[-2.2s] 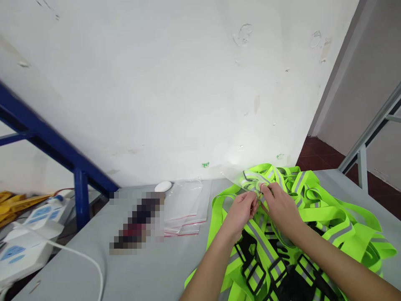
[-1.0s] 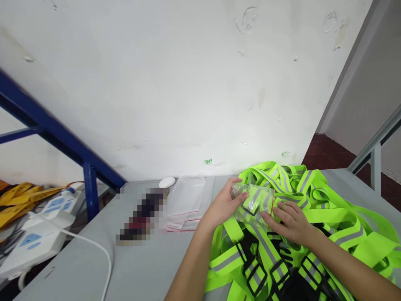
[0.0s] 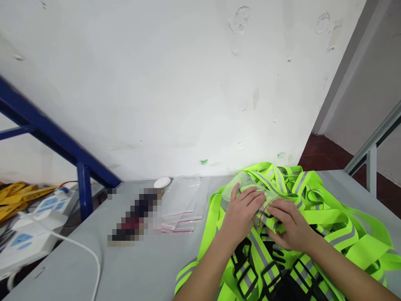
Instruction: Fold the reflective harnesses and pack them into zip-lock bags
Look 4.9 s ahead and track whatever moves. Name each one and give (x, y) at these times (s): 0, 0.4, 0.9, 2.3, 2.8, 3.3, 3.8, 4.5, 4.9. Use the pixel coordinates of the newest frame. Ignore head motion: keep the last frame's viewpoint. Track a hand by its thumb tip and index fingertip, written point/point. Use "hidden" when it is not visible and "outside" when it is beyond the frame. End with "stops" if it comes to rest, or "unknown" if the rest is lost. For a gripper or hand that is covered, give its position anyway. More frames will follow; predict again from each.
zip-lock bag with folded neon harness: (253, 196) (253, 200) (257, 202) (273, 208) (272, 212) (269, 213) (270, 213) (274, 215) (271, 211)
left hand: (256, 204)/(267, 199) (264, 211)/(272, 203) (275, 219)/(280, 215) (252, 167)/(267, 178) (278, 201)/(263, 186) (272, 205)/(265, 195) (266, 199)/(262, 190) (259, 201)/(265, 200) (250, 195)/(253, 196)
right hand: (272, 223)/(266, 210) (270, 225)/(267, 213) (277, 212)/(278, 208) (301, 196)/(297, 195) (287, 193)/(283, 195) (274, 201)/(276, 204) (273, 202)/(271, 201) (287, 202)/(286, 196) (294, 193)/(291, 193)

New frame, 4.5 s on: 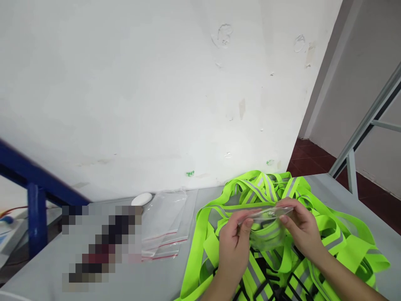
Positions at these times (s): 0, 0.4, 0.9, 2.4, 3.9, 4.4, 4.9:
zip-lock bag with folded neon harness: (266, 230) (263, 226) (264, 226) (284, 231) (275, 234) (273, 226) (276, 231)
left hand: (250, 215)/(256, 213) (241, 210)/(244, 210) (238, 208)/(240, 206) (286, 217)/(285, 228) (247, 204)/(245, 212) (266, 216)/(263, 204) (270, 220)/(271, 213)
right hand: (279, 215)/(277, 208) (285, 203)/(282, 203) (285, 206)/(284, 208) (291, 216)/(291, 225) (300, 201)/(295, 208) (273, 214)/(271, 200) (276, 229)/(274, 213)

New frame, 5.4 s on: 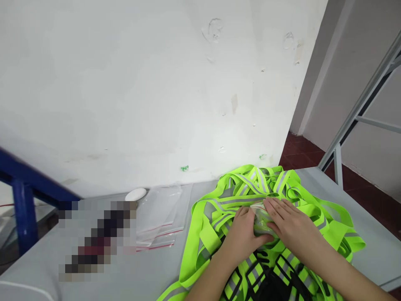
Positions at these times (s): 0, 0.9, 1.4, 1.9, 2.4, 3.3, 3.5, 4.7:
zip-lock bag with folded neon harness: (263, 220) (334, 207) (332, 198) (315, 185) (323, 193) stops
neon reflective harness with black buckle: hidden hidden hidden hidden hidden (258, 252) (258, 252) (245, 202)
left hand: (273, 240)/(265, 208) (309, 206)/(294, 171) (323, 213)/(323, 205) (302, 207)/(305, 204) (250, 208)/(256, 206) (259, 274)/(251, 267) (250, 247)/(240, 253) (199, 212)/(197, 200)
right hand: (269, 217)/(263, 202) (342, 214)/(340, 203) (353, 216)/(331, 197) (335, 203)/(310, 185) (310, 230)/(293, 214) (275, 274)/(266, 245) (272, 255)/(266, 234) (288, 165)/(287, 161)

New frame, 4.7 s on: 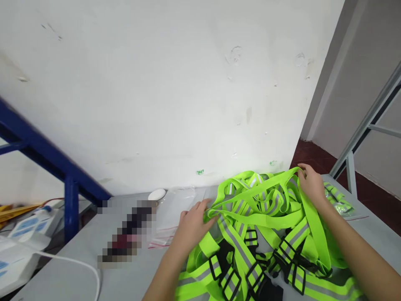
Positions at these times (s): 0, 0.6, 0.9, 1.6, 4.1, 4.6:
neon reflective harness with black buckle: (257, 205) (255, 203) (247, 211) (259, 221) (253, 185) (263, 201)
left hand: (214, 212)/(212, 201) (193, 204)/(194, 199) (197, 205)/(196, 194) (223, 236)/(225, 231) unknown
right hand: (299, 170)/(297, 166) (309, 161)/(308, 160) (280, 204)/(277, 191) unknown

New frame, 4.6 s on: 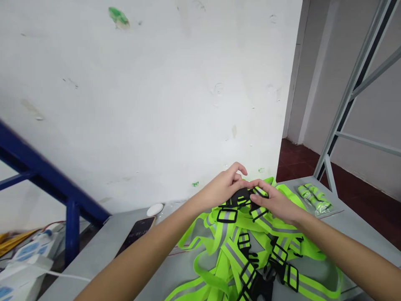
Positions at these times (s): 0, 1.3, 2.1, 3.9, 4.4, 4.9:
neon reflective harness with black buckle: (244, 205) (238, 206) (245, 212) (242, 198) (239, 196) (242, 190)
left hand: (249, 181)/(247, 177) (230, 206)/(225, 198) (239, 213)/(236, 207) (174, 214)/(166, 209) (169, 180)/(157, 188) (192, 171)/(187, 174)
right hand: (250, 195)/(247, 190) (250, 192)/(250, 192) (252, 201)/(254, 203) (306, 179)/(310, 168) (308, 169)/(319, 172) (304, 169)/(310, 166)

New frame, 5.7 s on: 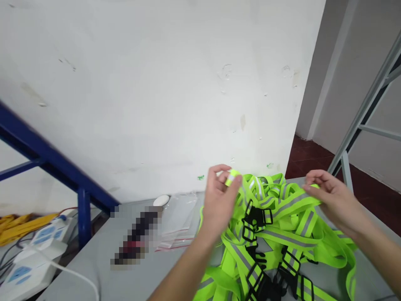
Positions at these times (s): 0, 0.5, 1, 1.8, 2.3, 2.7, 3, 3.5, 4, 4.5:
neon reflective harness with black buckle: (257, 216) (275, 221) (304, 215) (309, 205) (299, 212) (278, 178) (266, 173) (270, 142) (278, 188) (272, 208)
left hand: (241, 175)/(232, 171) (288, 212)/(297, 196) (290, 234)/(296, 200) (280, 185)/(279, 172) (283, 181)/(284, 184) (215, 151)/(217, 157) (224, 113)/(230, 116) (195, 58)/(204, 75) (230, 148)/(227, 151) (178, 199)/(178, 215)
right hand: (302, 185)/(305, 179) (289, 205)/(285, 195) (322, 170)/(324, 152) (309, 164)/(303, 145) (319, 156)/(315, 157) (322, 166)/(307, 159) (283, 178)/(286, 176) (298, 137)/(299, 136) (310, 181)/(308, 180) (316, 233)/(294, 194)

